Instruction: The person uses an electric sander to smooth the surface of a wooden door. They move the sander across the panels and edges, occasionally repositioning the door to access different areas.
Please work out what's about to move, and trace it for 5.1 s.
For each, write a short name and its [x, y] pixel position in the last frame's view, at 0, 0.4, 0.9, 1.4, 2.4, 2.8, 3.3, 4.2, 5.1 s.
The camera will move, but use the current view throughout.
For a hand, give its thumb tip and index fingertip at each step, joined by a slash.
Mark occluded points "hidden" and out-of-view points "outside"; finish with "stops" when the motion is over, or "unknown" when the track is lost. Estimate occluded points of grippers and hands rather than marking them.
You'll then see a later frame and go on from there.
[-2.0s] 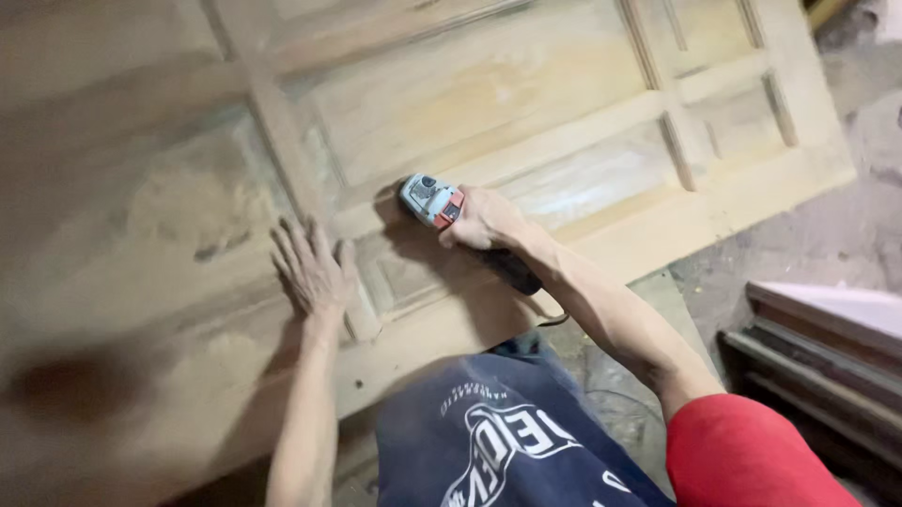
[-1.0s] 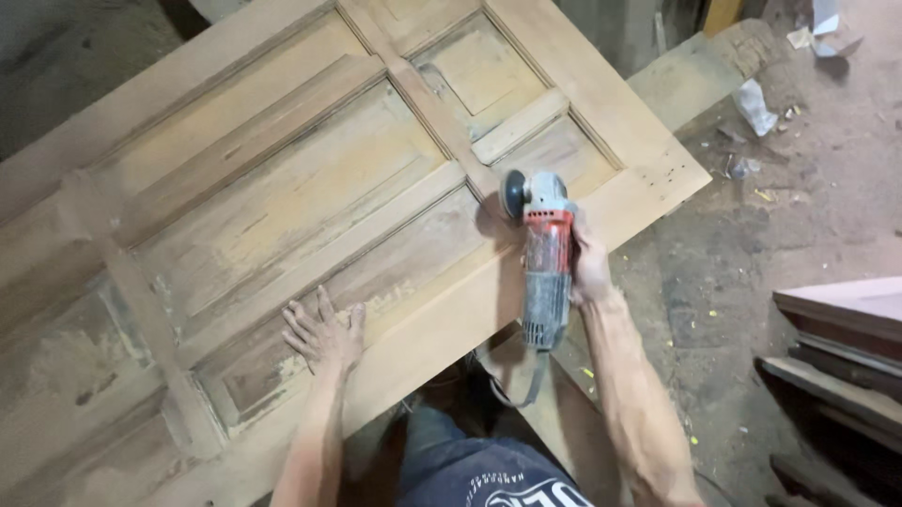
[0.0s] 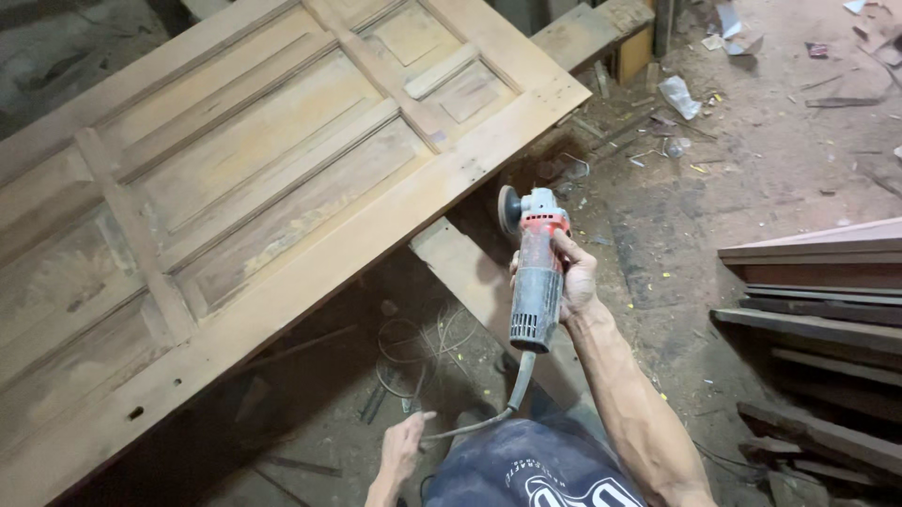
grey and red corded electric sander: [537, 265] [562, 240] [562, 265] [659, 242] [774, 71] [742, 32] [680, 1] [586, 89] outside
left hand: [422, 420]/[434, 415] [437, 418]/[449, 424] [406, 485]/outside [494, 357]/[501, 367] [693, 144]/[689, 156] [756, 62]/[727, 78] outside [628, 72]/[607, 96] [504, 50]/[485, 57]
right hand: [564, 228]/[527, 235] [577, 208]/[548, 213] [578, 233]/[544, 238] [670, 223]/[630, 219] [780, 51]/[754, 65] outside/[719, 25] outside/[651, 16] [598, 95]/[559, 92] outside

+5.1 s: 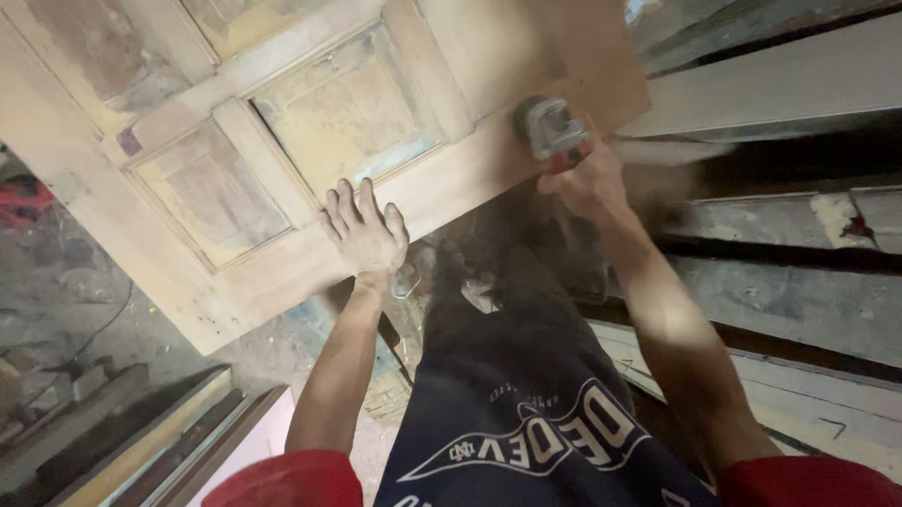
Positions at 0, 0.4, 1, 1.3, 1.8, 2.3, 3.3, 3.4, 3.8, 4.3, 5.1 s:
grey and red corded electric sander: [575, 172] [478, 220] [359, 275] [460, 219] [571, 154] [584, 167] [589, 166] [593, 166] [597, 171] [522, 204] [514, 225]
left hand: [392, 210]/[365, 184] [391, 233]/[372, 207] [337, 263]/[346, 253] [449, 198]/[452, 186] [582, 128]/[580, 120] [607, 143]/[608, 130] [445, 194]/[418, 156] stops
right hand: [545, 184]/[558, 151] [452, 237]/[474, 201] [345, 300]/[358, 240] [427, 232]/[453, 183] [539, 168]/[562, 124] [573, 174]/[585, 151] [566, 173]/[574, 155] [572, 171]/[578, 144] [568, 172]/[580, 148] [501, 215]/[518, 180] [504, 244]/[527, 209]

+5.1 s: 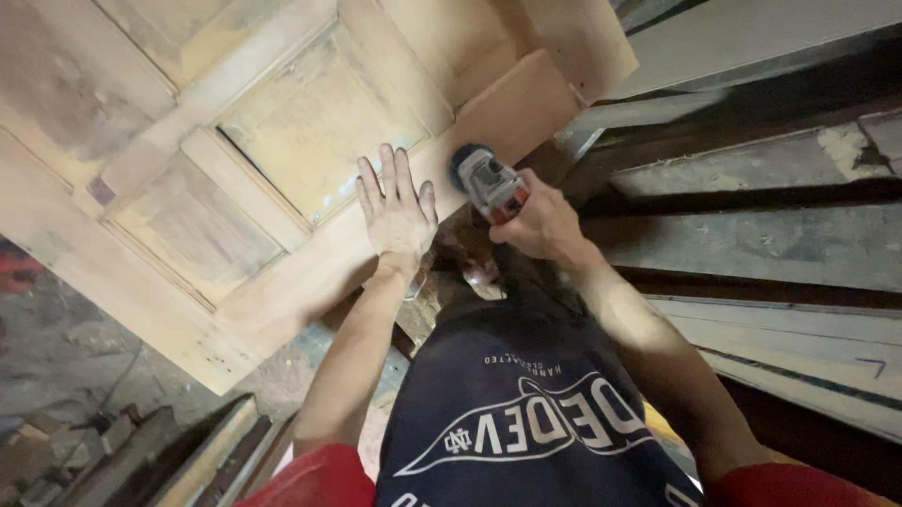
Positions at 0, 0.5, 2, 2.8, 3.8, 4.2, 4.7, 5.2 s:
grey and red corded electric sander: [510, 208] [603, 152] [598, 118] [590, 116] [270, 352] [399, 248] [508, 182] [332, 296]
left hand: [430, 186]/[398, 151] [431, 184]/[396, 152] [431, 184]/[399, 153] [429, 188]/[402, 155] [256, 367]/[242, 332] [418, 255]/[404, 224] [554, 182]/[536, 149] [330, 295]/[310, 269]
right hand: [503, 230]/[521, 191] [574, 161]/[582, 131] [575, 118]/[586, 70] [564, 129]/[568, 98] [266, 353]/[259, 319] [404, 253]/[400, 223] [505, 173]/[497, 141] [330, 298]/[316, 274]

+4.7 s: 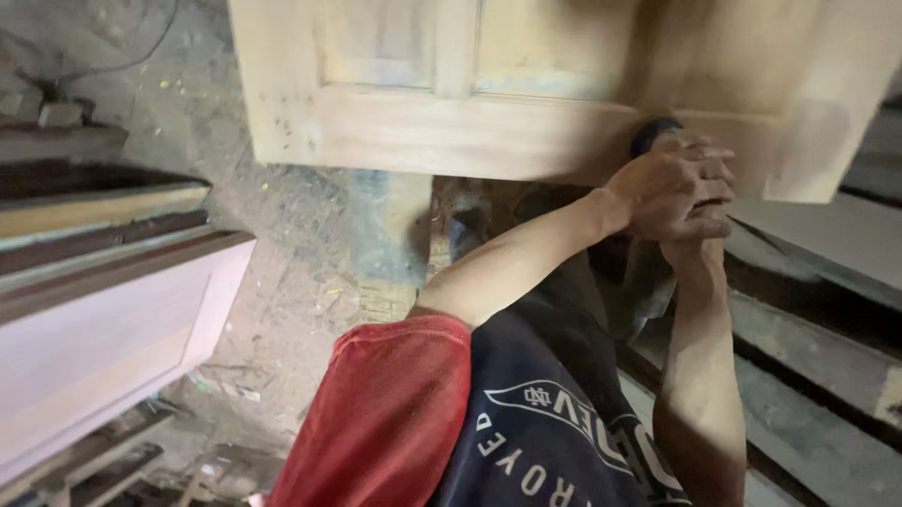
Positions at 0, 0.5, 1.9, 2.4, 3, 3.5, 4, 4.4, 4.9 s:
grey and red corded electric sander: [662, 204] [439, 166] [490, 192] [364, 202] [612, 241] [741, 268] [529, 223] [541, 214] [759, 237]
left hand: [729, 238]/[725, 199] [456, 164]/[455, 126] [518, 213]/[529, 181] [374, 210]/[375, 177] [647, 259]/[661, 233] [809, 287]/[808, 271] [559, 230]/[574, 202] [532, 184]/[545, 155] [596, 161]/[595, 107]
right hand: [653, 195]/[675, 164] [426, 166]/[432, 135] [488, 200]/[495, 165] [375, 212]/[382, 177] [599, 240]/[620, 214] [718, 264]/[749, 245] [518, 233]/[529, 213] [525, 233]/[562, 199] [738, 230]/[759, 214]

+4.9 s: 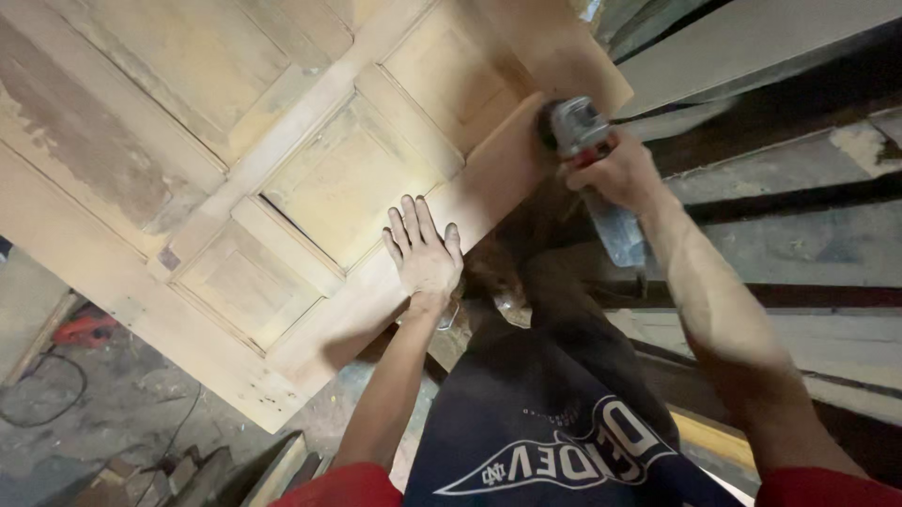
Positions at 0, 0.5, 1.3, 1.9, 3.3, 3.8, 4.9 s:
grey and red corded electric sander: [595, 172] [617, 145] [344, 357] [308, 395] [427, 290] [463, 256] [523, 230]
left hand: [452, 228]/[417, 201] [454, 226]/[418, 199] [314, 393]/[278, 407] [305, 415]/[273, 418] [305, 373]/[264, 405] [345, 325]/[290, 342] [437, 220]/[410, 193]
right hand: [575, 183]/[579, 156] [584, 152]/[592, 115] [354, 381]/[340, 357] [317, 416]/[299, 391] [418, 305]/[403, 287] [458, 286]/[453, 263] [523, 254]/[532, 201]

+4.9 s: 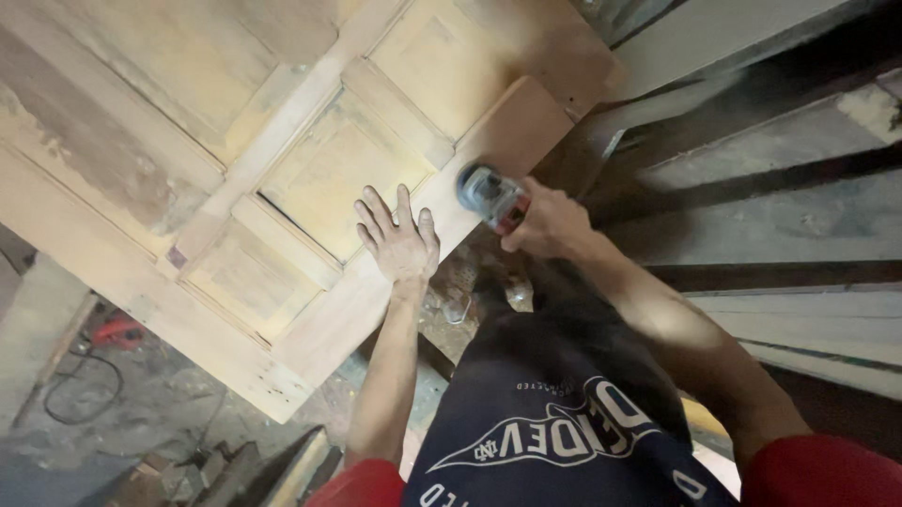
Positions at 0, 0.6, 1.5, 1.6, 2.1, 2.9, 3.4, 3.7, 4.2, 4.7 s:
grey and red corded electric sander: [513, 218] [492, 218] [258, 197] [247, 201] [311, 156] [252, 210] [197, 277] [201, 271] stops
left hand: [427, 213]/[400, 187] [389, 226]/[356, 211] [284, 314]/[265, 319] [284, 313]/[265, 319] [289, 306]/[257, 319] [255, 268]/[218, 277] [212, 322]/[179, 338] [209, 319]/[174, 336] [214, 314]/[177, 326] [219, 306]/[177, 320]
right hand: [513, 243]/[520, 189] [493, 254]/[488, 199] [269, 224]/[252, 202] [253, 227]/[237, 207] [304, 173]/[302, 158] [246, 227]/[244, 210] [196, 291]/[187, 281] [201, 287]/[188, 271] [201, 288]/[196, 271] [197, 288]/[199, 274]

